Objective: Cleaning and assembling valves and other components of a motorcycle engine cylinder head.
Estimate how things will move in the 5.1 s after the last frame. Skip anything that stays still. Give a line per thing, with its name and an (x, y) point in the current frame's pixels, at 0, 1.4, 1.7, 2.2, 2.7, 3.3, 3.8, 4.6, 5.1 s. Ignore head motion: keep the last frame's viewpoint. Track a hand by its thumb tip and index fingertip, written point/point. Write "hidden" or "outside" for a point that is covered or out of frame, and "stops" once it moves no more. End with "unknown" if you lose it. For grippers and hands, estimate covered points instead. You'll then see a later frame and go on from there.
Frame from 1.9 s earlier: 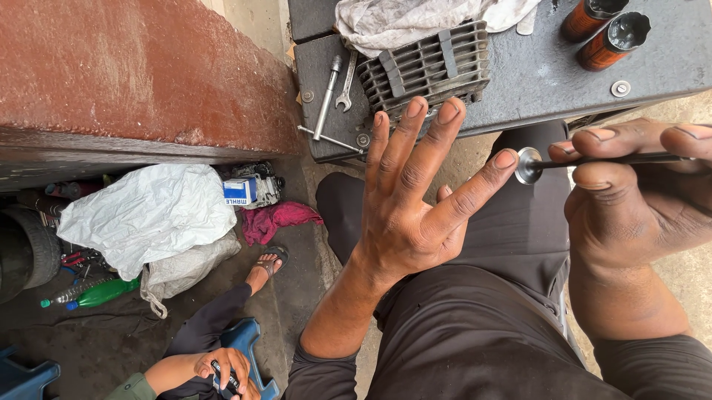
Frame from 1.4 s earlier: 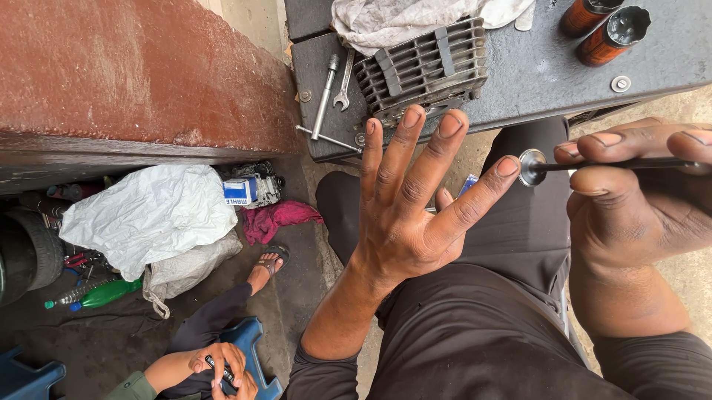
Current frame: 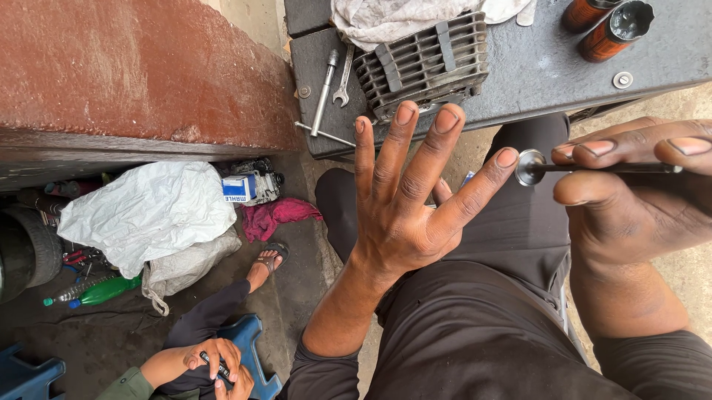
metal engine valve: (595, 168) (575, 191) (580, 201) (591, 198) (593, 201) (679, 200) outside outside outside
left hand: (424, 167)/(513, 157) (471, 201)/(496, 173) (475, 195)/(508, 177) (457, 191)/(496, 183) (475, 238)/(504, 205) (568, 51)/(591, 7) (555, 13)/outside (565, 1)/outside (602, 53)/outside
right hand: (554, 187)/(649, 144) (567, 190)/(644, 154) (589, 223)/(655, 171) (617, 219)/(667, 172) (619, 223)/(675, 180) outside/(695, 198) outside outside outside

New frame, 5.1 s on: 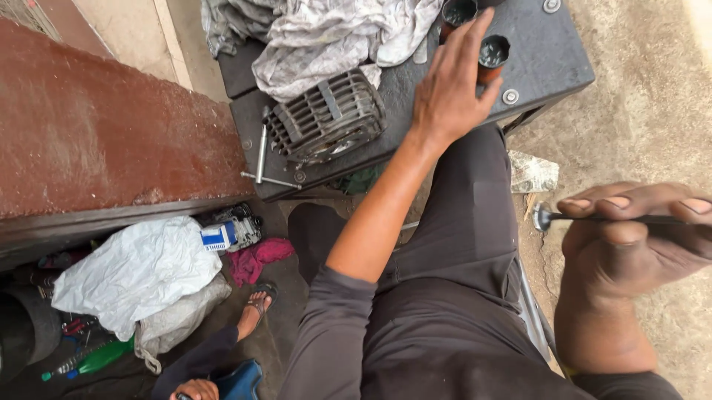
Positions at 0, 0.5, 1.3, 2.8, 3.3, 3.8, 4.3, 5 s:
metal engine valve: (603, 218) (594, 218) (593, 219) (526, 207) (523, 210) (524, 216) (532, 217) (540, 221)
orange paste can with jagged rim: (492, 59) (488, 79) (485, 79) (461, 83) stops
left hand: (499, 73)/(487, 11) (481, 104)/(485, 89) (485, 103)/(484, 95) (435, 243)/(448, 199) (430, 243)/(441, 206) (426, 234)/(443, 202) (421, 224)/(446, 203) (422, 221)/(454, 214)
right hand: (620, 227)/(677, 203) (606, 223)/(656, 206) (607, 229)/(657, 206) (543, 209)/(577, 199) (537, 214)/(573, 208) (541, 223)/(577, 211) (544, 216)/(588, 209) (550, 217)/(599, 202)

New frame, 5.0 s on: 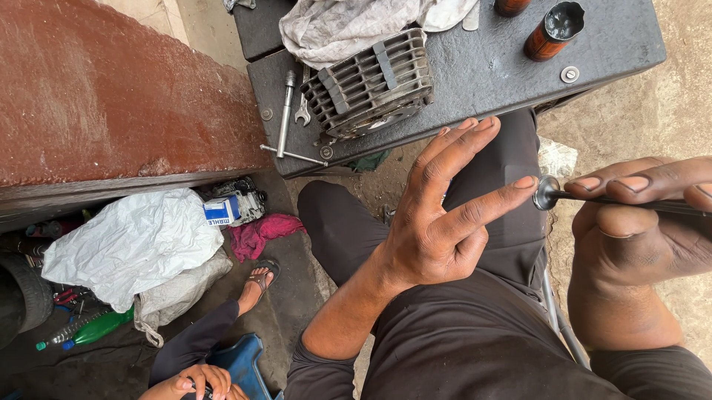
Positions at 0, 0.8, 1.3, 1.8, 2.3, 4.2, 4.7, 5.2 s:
metal engine valve: (606, 200) (612, 200) (614, 196) (604, 178) (588, 206) hidden hidden hidden
left hand: (476, 197)/(532, 187) (471, 191)/(536, 198) (465, 189)/(533, 195) (463, 206)/(497, 178) (494, 247)/(516, 183) (384, 2)/outside (374, 6)/outside outside
right hand: (617, 196)/(687, 180) (619, 190)/(682, 177) (618, 190)/(683, 174) (609, 184)/(674, 157) (581, 220)/(670, 190) unknown

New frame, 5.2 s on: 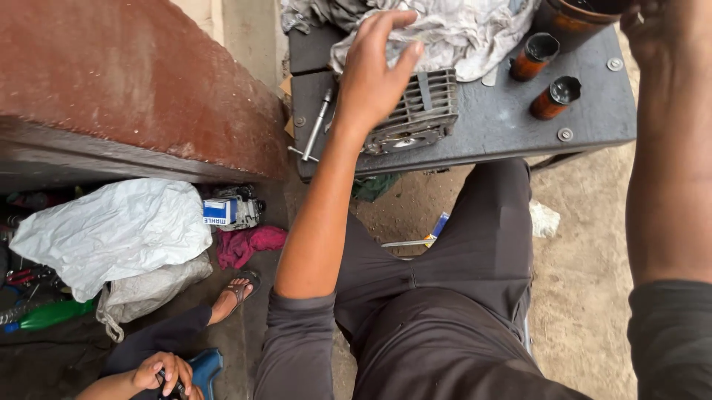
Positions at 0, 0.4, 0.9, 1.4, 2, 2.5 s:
stained white rag: (451, 36) (454, 39) (442, 31) (443, 35) (441, 28) (427, 19)
left hand: (419, 43)/(410, 12) (428, 21)/(423, 8) outside outside outside outside

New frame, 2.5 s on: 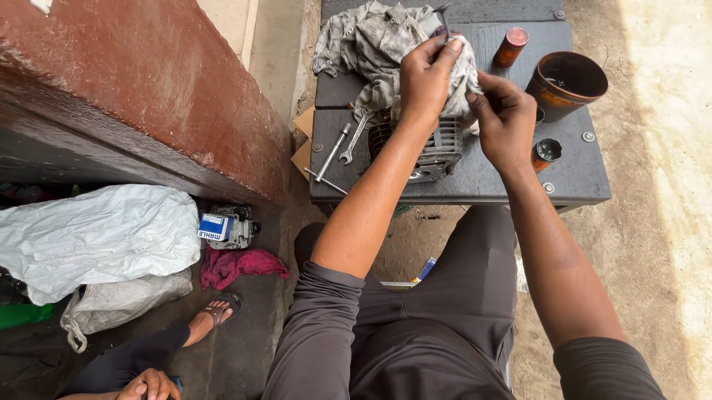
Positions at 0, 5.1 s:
stained white rag: (454, 76) (453, 120)
left hand: (457, 42)/(464, 40) (432, 108)/(403, 98)
right hand: (471, 95)/(476, 78) (404, 210)/(445, 135)

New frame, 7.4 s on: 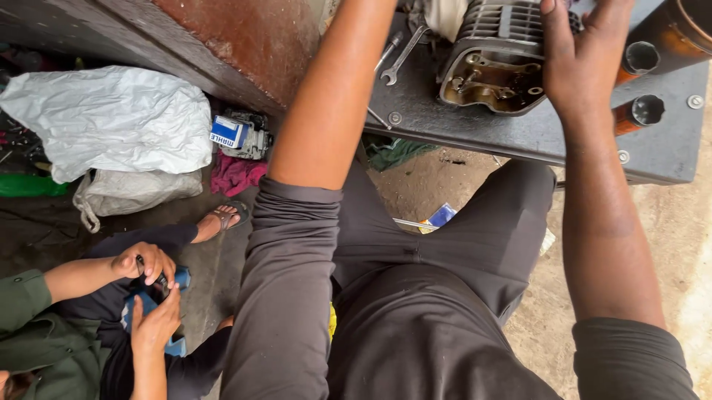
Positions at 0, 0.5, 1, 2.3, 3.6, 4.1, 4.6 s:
finned engine cylinder head: (503, 56) (496, 51) (497, 58) (506, 65) (502, 71) stops
T-handle socket wrench: (386, 53) (386, 53) (370, 41) (374, 57) (411, 124) (422, 129) (428, 121)
right hand: (555, 17)/outside (520, 36)/(539, 10) (490, 29)/(519, 5) (490, 37)/(520, 13) (458, 21)/(482, 11) (448, 45)/(485, 13) (446, 44)/(479, 20)

